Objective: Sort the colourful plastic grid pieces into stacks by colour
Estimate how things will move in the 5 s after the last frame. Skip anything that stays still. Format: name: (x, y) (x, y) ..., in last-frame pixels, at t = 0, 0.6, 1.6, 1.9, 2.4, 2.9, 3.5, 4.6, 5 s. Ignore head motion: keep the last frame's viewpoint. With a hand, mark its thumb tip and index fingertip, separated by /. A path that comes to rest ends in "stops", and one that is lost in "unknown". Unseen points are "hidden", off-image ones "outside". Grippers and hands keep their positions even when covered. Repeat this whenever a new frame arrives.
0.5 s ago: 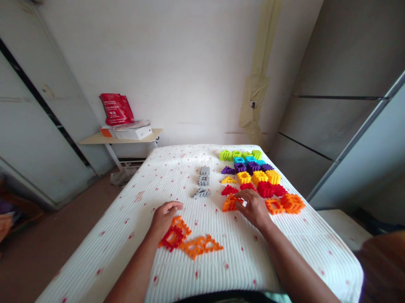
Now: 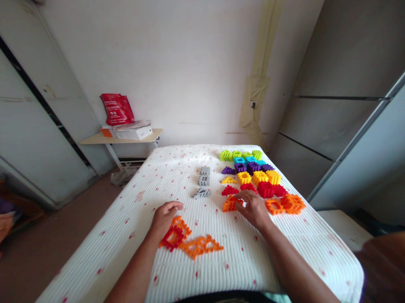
orange triangle piece: (212, 245) (212, 245) (224, 228) (224, 231) (218, 232) (231, 200) stops
orange triangle piece: (192, 248) (192, 248) (192, 248) (192, 248) (192, 248) (192, 248) (192, 248) (202, 232) (210, 225)
right hand: (239, 202)/(234, 199) (223, 234)/(218, 228) (227, 221)/(230, 230) (228, 230)/(219, 230) (224, 235)/(220, 229) (239, 199)/(236, 196) (239, 201)/(235, 199) (209, 239)/(208, 238) (211, 235)/(212, 235)

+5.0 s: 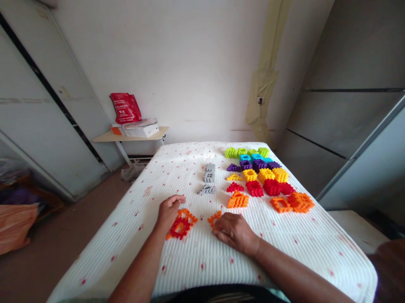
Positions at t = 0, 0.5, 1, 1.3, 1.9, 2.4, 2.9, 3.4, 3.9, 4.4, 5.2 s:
orange triangle piece: (215, 221) (211, 221) (234, 192) (237, 193) (237, 194) (238, 194) (238, 194) (238, 194) (238, 194) (238, 194) hidden
orange triangle piece: (191, 217) (191, 217) (191, 217) (191, 217) (191, 217) (191, 217) (188, 218) (200, 216) (200, 215) (199, 213) (237, 191)
right hand: (216, 230)/(217, 230) (221, 222)/(217, 223) (243, 196)/(241, 195) (248, 195)/(246, 193) (247, 195)/(245, 194) (232, 208)/(226, 208) (194, 222)/(194, 225) (209, 217)/(206, 219) (207, 212)/(206, 210) (211, 214)/(208, 218) (248, 193)/(243, 192)

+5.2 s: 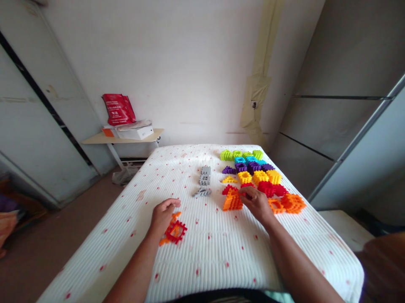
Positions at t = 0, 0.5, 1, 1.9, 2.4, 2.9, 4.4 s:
red square frame piece: (176, 231) (176, 231) (194, 229) (209, 221) (208, 220) (208, 220) (251, 189)
orange triangle piece: (175, 218) (175, 218) (188, 217) (192, 217) stops
orange triangle piece: (166, 239) (166, 239) (186, 239) (193, 235) stops
left hand: (175, 205)/(179, 203) (175, 204)/(178, 203) (182, 202)/(184, 197) (173, 199)/(174, 196) stops
right hand: (243, 196)/(239, 194) (243, 195)/(240, 193) (208, 232)/(204, 230) (212, 217)/(210, 208) (209, 228)/(212, 221) (206, 228)/(212, 219) (247, 191)/(253, 188)

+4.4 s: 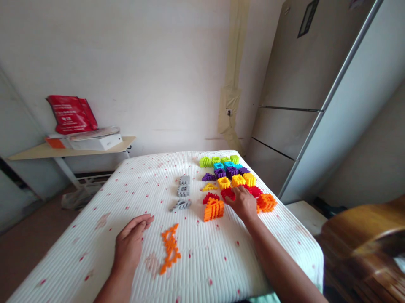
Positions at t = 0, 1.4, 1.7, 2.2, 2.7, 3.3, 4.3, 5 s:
orange triangle piece: (170, 236) (175, 227) (212, 199) (213, 201) (213, 202) (212, 201) (212, 201) hidden
orange triangle piece: (170, 258) (170, 258) (170, 258) (170, 258) (170, 258) (170, 258) (175, 249) (200, 205)
right hand: (227, 197)/(233, 193) (189, 221)/(181, 221) (222, 198)/(218, 195) (223, 201)/(218, 198) (222, 202)/(217, 198) (216, 209)/(212, 209) (176, 258)/(181, 244) (210, 208)/(207, 207)

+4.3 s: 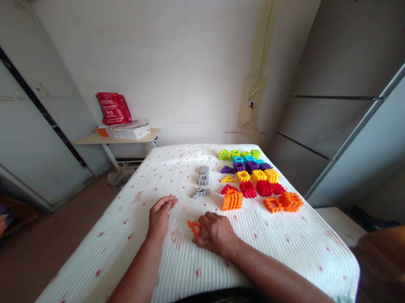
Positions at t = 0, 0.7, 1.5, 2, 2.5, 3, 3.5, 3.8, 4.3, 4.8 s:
orange triangle piece: (196, 229) (220, 194) (232, 194) (233, 192) hidden hidden hidden hidden hidden hidden
stack of orange triangles: (232, 201) (232, 201) (232, 201) (232, 201) (233, 200) (236, 201) (250, 204) (252, 203) (258, 202) (259, 202)
left hand: (172, 201)/(173, 198) (172, 202)/(173, 198) (174, 201)/(174, 198) (202, 214)/(201, 205) (224, 210)/(224, 197) (229, 209)/(230, 200) (241, 210)/(244, 201) (244, 209)/(247, 200) (250, 209)/(252, 199) (236, 215)/(239, 204)
right hand: (197, 237)/(201, 226) (229, 198)/(227, 197) (240, 192)/(237, 190) (299, 194)/(296, 194) (259, 216)/(252, 210) (252, 217)/(242, 201) (265, 220)/(255, 203) (275, 223)/(268, 206) (286, 229)/(278, 229) (283, 233)/(276, 234)

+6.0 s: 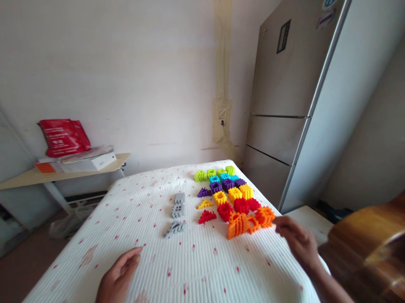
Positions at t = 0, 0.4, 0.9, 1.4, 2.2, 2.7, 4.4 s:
stack of orange triangles: (237, 226) (237, 226) (228, 234) (227, 243) hidden hidden hidden
stack of orange squares: (265, 217) (265, 217) (241, 215) (233, 229) (227, 233) (232, 236) (232, 236)
orange square frame pieces: (252, 224) (252, 224) (240, 230) (239, 242) hidden hidden hidden
grey square grid pieces: (178, 205) (178, 205) (189, 209) (187, 207) (180, 235) (175, 231) (175, 231)
red grid pieces: (240, 205) (240, 205) (221, 215) (209, 236) (203, 241) (203, 245) (203, 245)
yellow grid pieces: (235, 194) (235, 194) (216, 200) (210, 212) (210, 216) stops
purple grid pieces: (228, 185) (228, 185) (210, 190) (205, 197) (191, 211) stops
light blue grid pieces: (224, 178) (224, 178) (224, 178) (211, 181) (211, 175) (211, 175) hidden
lime green grid pieces: (215, 173) (215, 173) (215, 173) (215, 173) (215, 173) (215, 173) (188, 196)
left hand: (140, 255)/(140, 249) (170, 200)/(168, 195) (193, 197)/(191, 188) (193, 187)/(192, 185) (188, 182)/(188, 182) (196, 175)/(193, 168) (179, 177)/(182, 175)
right hand: (277, 227)/(273, 225) (255, 182)/(254, 180) (223, 184)/(222, 180) (216, 182)/(217, 181) (193, 185)/(191, 181) unknown

